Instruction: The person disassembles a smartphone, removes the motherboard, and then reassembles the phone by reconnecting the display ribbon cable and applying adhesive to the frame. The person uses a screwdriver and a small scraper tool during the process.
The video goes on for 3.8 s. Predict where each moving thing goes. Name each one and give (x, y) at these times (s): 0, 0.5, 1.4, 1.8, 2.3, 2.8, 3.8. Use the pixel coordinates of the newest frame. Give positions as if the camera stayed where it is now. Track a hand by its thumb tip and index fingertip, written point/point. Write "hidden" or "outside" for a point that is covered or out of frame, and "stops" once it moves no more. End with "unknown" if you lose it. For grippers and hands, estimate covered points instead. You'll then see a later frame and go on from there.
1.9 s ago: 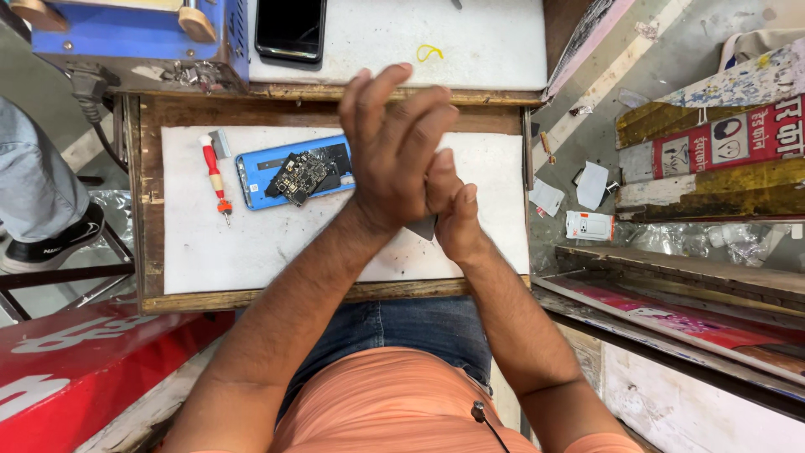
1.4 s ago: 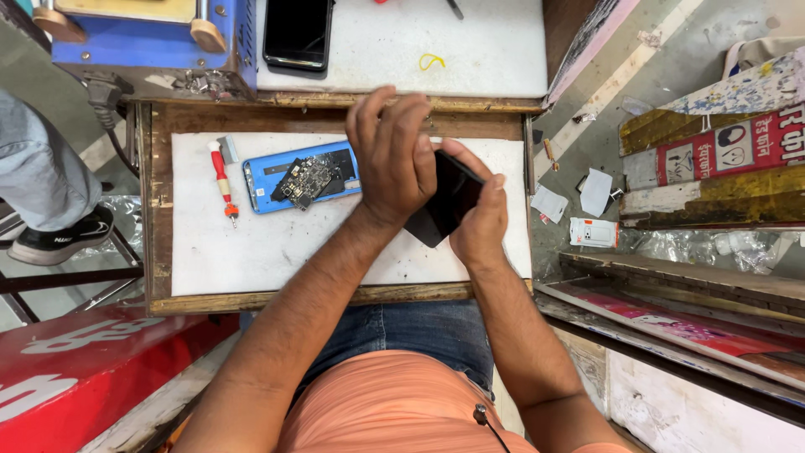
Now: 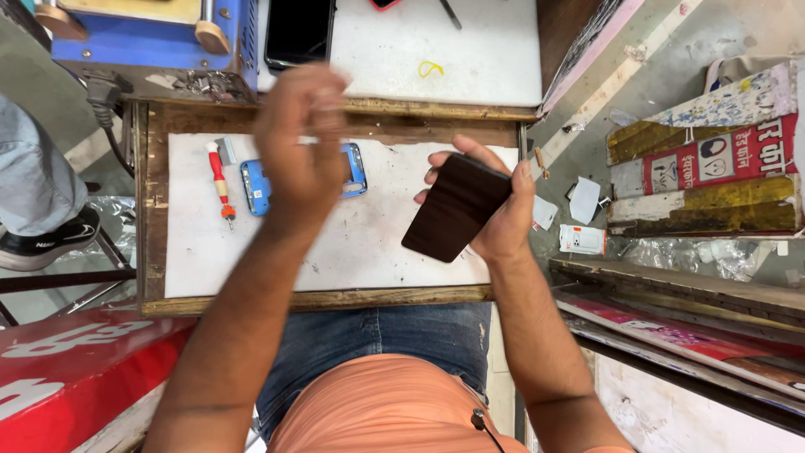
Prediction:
black phone display assembly with ribbon cable: (457, 208) (447, 198) (455, 189) (442, 191) (433, 193) (416, 216) (410, 226)
left hand: (330, 97)/(342, 94) (215, 179)/(193, 161) (229, 126)/(212, 111) (208, 110)/(202, 105) (405, 238)/(386, 189) (386, 235)/(388, 226) (389, 266)/(375, 213)
right hand: (529, 162)/(459, 139) (503, 160)/(441, 152) (518, 146)/(470, 129) (500, 147)/(463, 130) (476, 148)/(465, 123) (501, 141)/(486, 132) (465, 234)/(466, 215)

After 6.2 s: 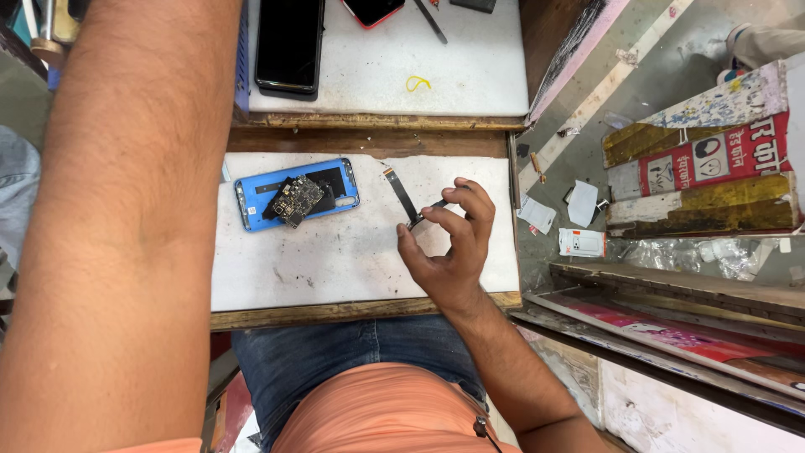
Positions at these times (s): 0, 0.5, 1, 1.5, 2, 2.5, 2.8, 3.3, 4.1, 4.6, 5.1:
black phone display assembly with ribbon cable: (430, 216) (416, 220) stops
thin black printed card: hidden hidden hidden (308, 226) (351, 238) hidden hidden hidden hidden hidden hidden
right hand: (402, 227)/(427, 213) (383, 231)/(399, 217) (386, 227)/(408, 213) (384, 223)/(415, 202) (394, 206)/(421, 191) (428, 198)/(424, 186) (417, 203)/(418, 190) (418, 205)/(418, 193) (413, 204)/(416, 192) (415, 205)/(416, 192) (418, 207)/(423, 192)

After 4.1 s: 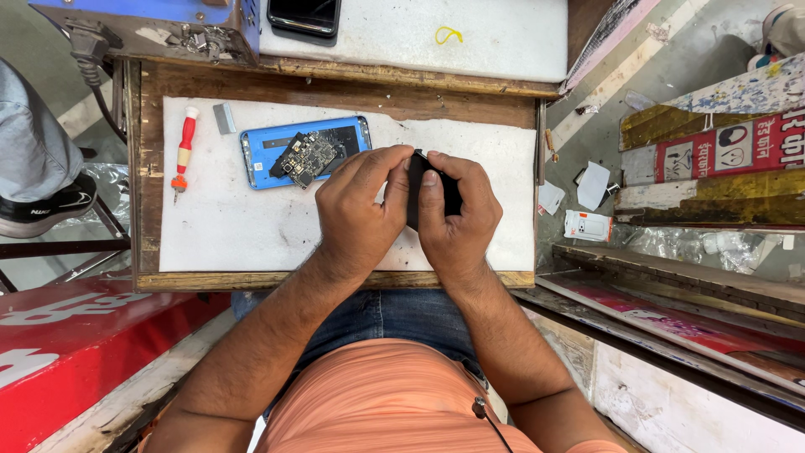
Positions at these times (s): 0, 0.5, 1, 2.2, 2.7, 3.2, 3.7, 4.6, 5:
black phone display assembly with ribbon cable: (429, 191) (430, 191) (434, 190) (449, 193) stops
left hand: (405, 159)/(406, 148) (404, 161)/(407, 146) (418, 160)/(413, 147) (412, 183)/(407, 176) (421, 191)/(413, 183) (426, 188)/(416, 188) (426, 185)/(417, 188) (424, 189)/(416, 188) (417, 192)/(411, 188)
right hand: (431, 172)/(435, 159) (433, 173)/(435, 158) (437, 175)/(443, 159) (485, 169)/(477, 156) (498, 173)/(482, 159) (490, 178)/(480, 160) (478, 176)/(476, 158) (493, 179)/(478, 161) (501, 175)/(481, 156)

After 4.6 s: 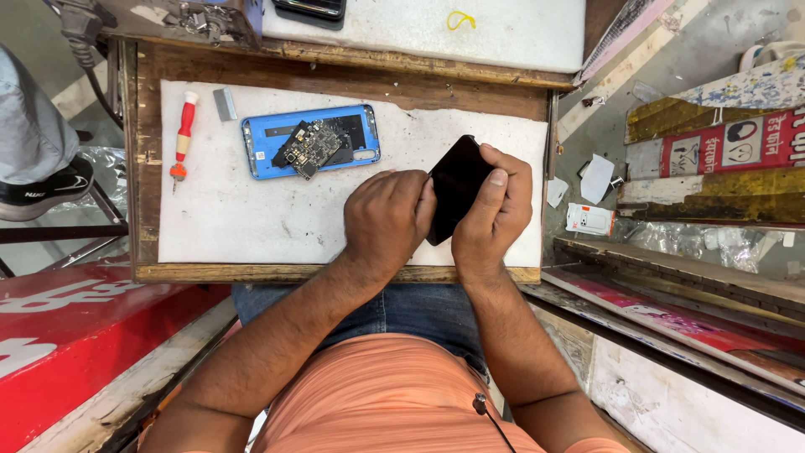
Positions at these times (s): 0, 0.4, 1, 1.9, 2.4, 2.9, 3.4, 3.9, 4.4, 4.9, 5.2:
left hand: (430, 182)/(422, 181) (422, 184)/(416, 180) (425, 186)/(418, 188) (432, 181)/(425, 183) (421, 192)/(414, 194) (420, 182)/(418, 178) (425, 176)/(422, 175) (428, 168)/(426, 167) (431, 166)/(430, 164) (426, 181)/(425, 166) (425, 185)/(423, 176)

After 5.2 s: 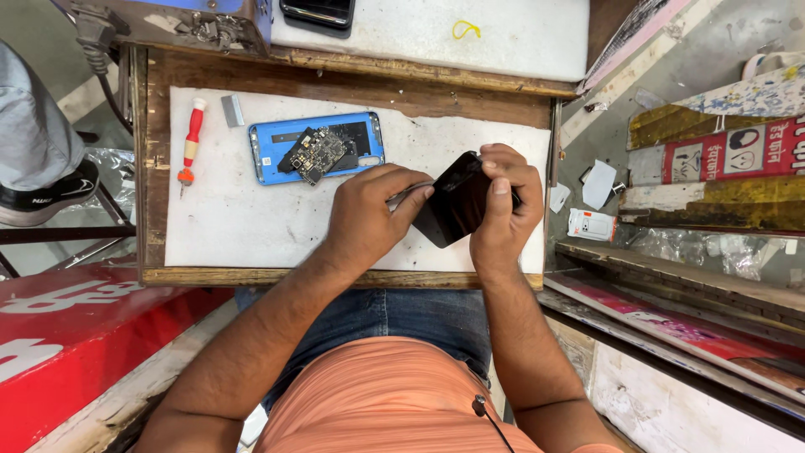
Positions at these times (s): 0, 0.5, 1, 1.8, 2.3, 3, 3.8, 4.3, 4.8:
left hand: (428, 191)/(427, 182) (428, 179)/(425, 174) (430, 176)/(429, 172) (449, 157)/(445, 154) (449, 162)/(448, 154) (430, 173)/(435, 162) (415, 212)/(415, 195) (420, 217)/(418, 203) (415, 211)/(414, 198)
right hand: (499, 179)/(488, 175) (506, 176)/(485, 173) (504, 178)/(484, 176) (497, 186)/(478, 186) (489, 190)/(468, 188) (485, 188)/(455, 154) (405, 211)/(446, 203) (409, 212)/(438, 211) (412, 213)/(431, 209)

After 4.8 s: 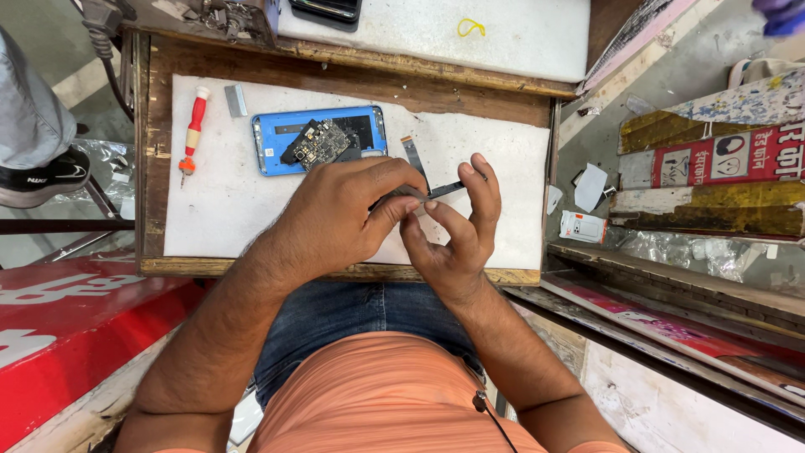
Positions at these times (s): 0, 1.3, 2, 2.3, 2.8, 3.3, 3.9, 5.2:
black phone display assembly with ribbon cable: (444, 194) (462, 201) (448, 215) (448, 216) (446, 215) (448, 214) (444, 207) (441, 203)
thin black printed card: (400, 195) (374, 238) (428, 299) (429, 297) (427, 289) (392, 251) (394, 248) (397, 241)
left hand: (417, 206)/(416, 193) (417, 234)/(411, 212) (429, 273)/(427, 257) (431, 270)/(427, 256) (436, 268)/(424, 251) (426, 242)/(422, 224) (415, 231)/(409, 222) (406, 235)/(399, 229)
right hand: (412, 209)/(432, 205) (434, 210)/(471, 209) (425, 224)/(457, 228) (425, 224)/(456, 230) (426, 228)/(451, 230) (430, 228)/(454, 227) (445, 225)/(446, 215) (452, 222)/(444, 211)

